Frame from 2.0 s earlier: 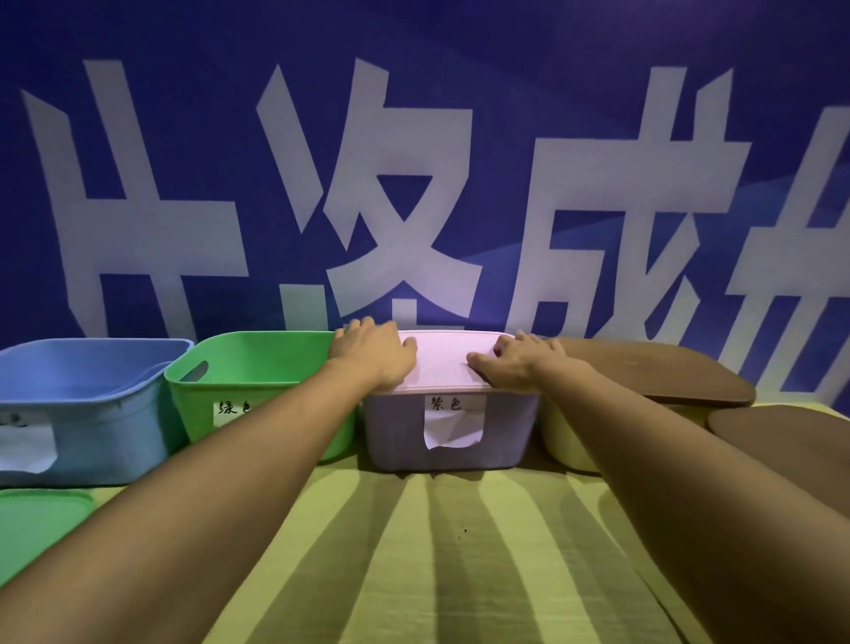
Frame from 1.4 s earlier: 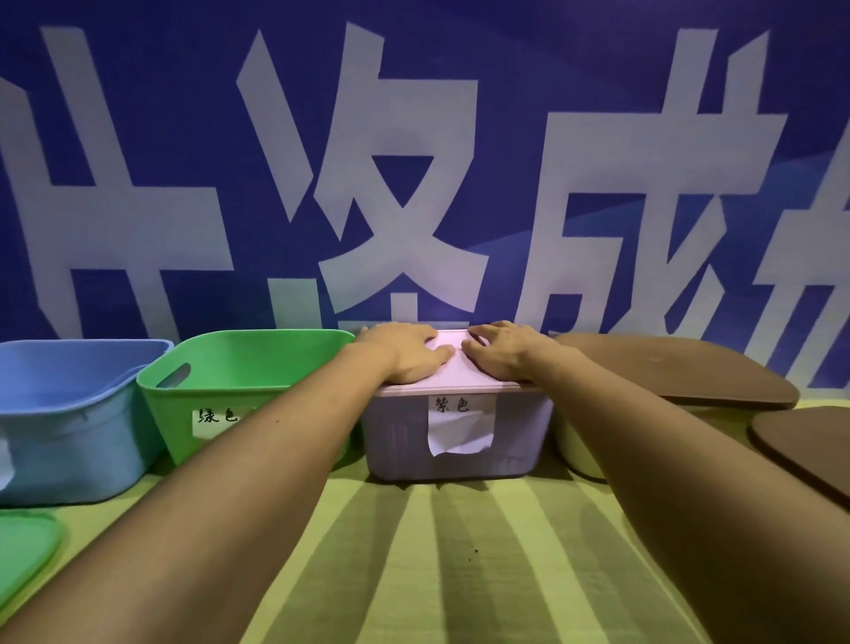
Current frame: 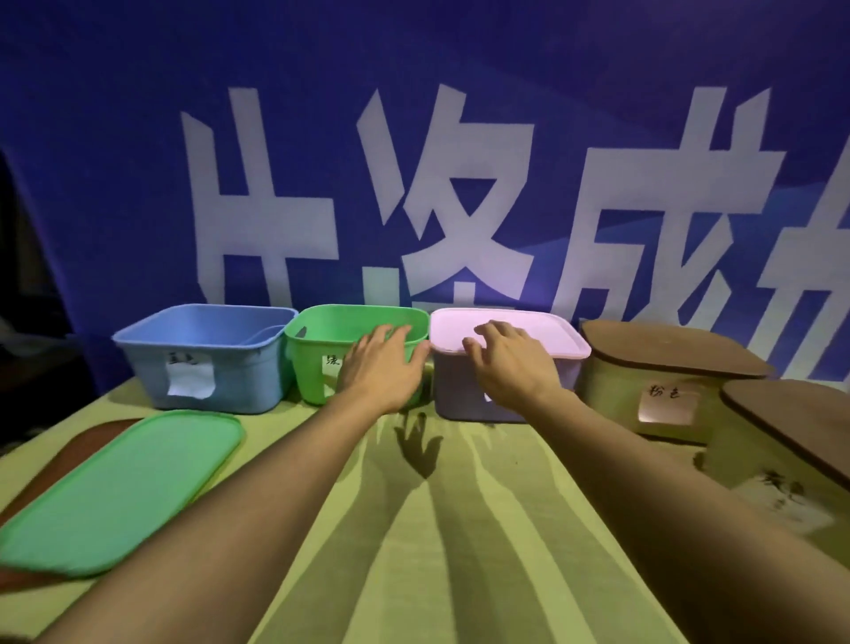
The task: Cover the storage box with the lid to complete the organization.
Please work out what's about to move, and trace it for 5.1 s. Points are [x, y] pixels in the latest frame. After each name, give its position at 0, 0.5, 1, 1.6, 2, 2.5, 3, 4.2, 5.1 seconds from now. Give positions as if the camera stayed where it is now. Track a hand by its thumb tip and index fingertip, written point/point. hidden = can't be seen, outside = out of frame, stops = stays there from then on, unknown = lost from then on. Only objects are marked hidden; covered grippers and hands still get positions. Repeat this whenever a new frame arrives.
green plastic lid: [122, 489] [122, 489] [172, 444] [307, 397] [350, 321] [371, 317] [371, 323] [365, 327] [363, 325]
left hand: [426, 341]/[406, 323] [224, 461]/[181, 444] [148, 506]/[147, 492] [213, 343]/[216, 332] [280, 300]/[239, 275] [331, 304]/[315, 293] [334, 311]/[317, 304] [334, 315]/[337, 307] [230, 361]/[211, 354]
right hand: [468, 338]/[478, 329] [286, 411]/[310, 385] [239, 444]/[272, 397] [316, 366]/[343, 330] [374, 296]/[419, 285] [392, 300]/[423, 296] [389, 309]/[421, 305] [379, 318]/[395, 310] [273, 343]/[302, 333]

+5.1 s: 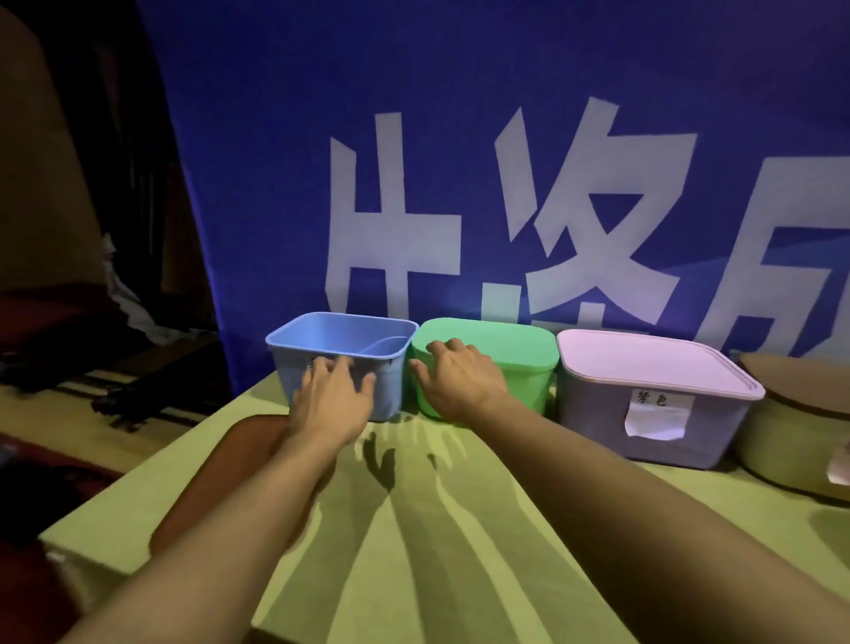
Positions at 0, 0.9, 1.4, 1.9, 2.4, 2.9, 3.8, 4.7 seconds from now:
reddish-brown plastic lid: [232, 478] [252, 423] [326, 399] [356, 306] [347, 322] [346, 333] [350, 339] [356, 337]
left hand: [371, 372]/[350, 363] [247, 407]/[257, 395] [272, 319]/[281, 319] [297, 308]/[258, 290] [298, 321]/[271, 314] [291, 333]/[280, 325] [344, 312]/[328, 305] [345, 318]/[327, 305]
right hand: [413, 358]/[434, 349] [348, 387]/[373, 355] [386, 366]/[407, 346] [412, 312]/[440, 303] [377, 325]/[414, 310] [371, 337]/[400, 335] [348, 325]/[382, 318] [396, 317]/[409, 318]

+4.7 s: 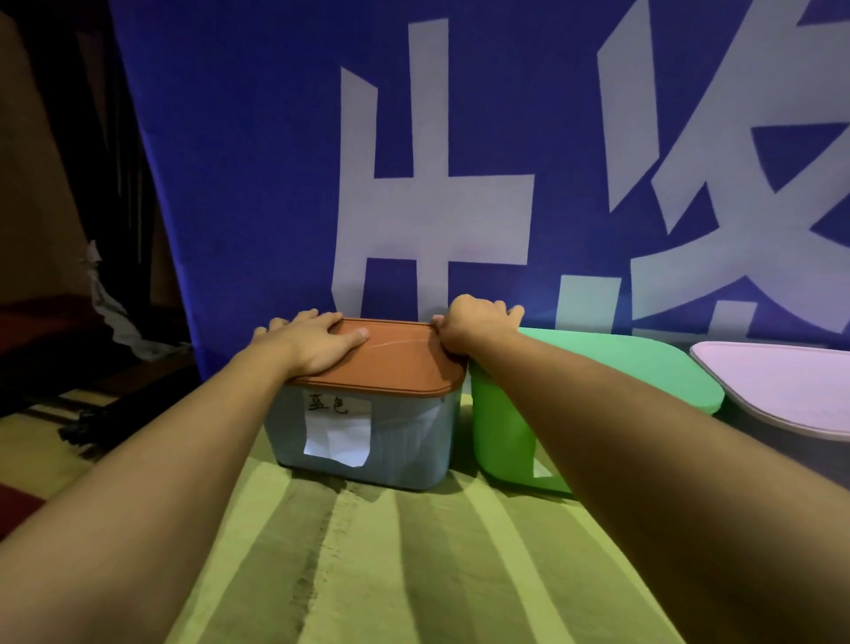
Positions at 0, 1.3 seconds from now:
reddish-brown plastic lid: [379, 355] [360, 356]
left hand: [365, 328]/[337, 310] [332, 310]/[320, 317]
right hand: [436, 326]/[454, 327] [363, 353]/[415, 339]

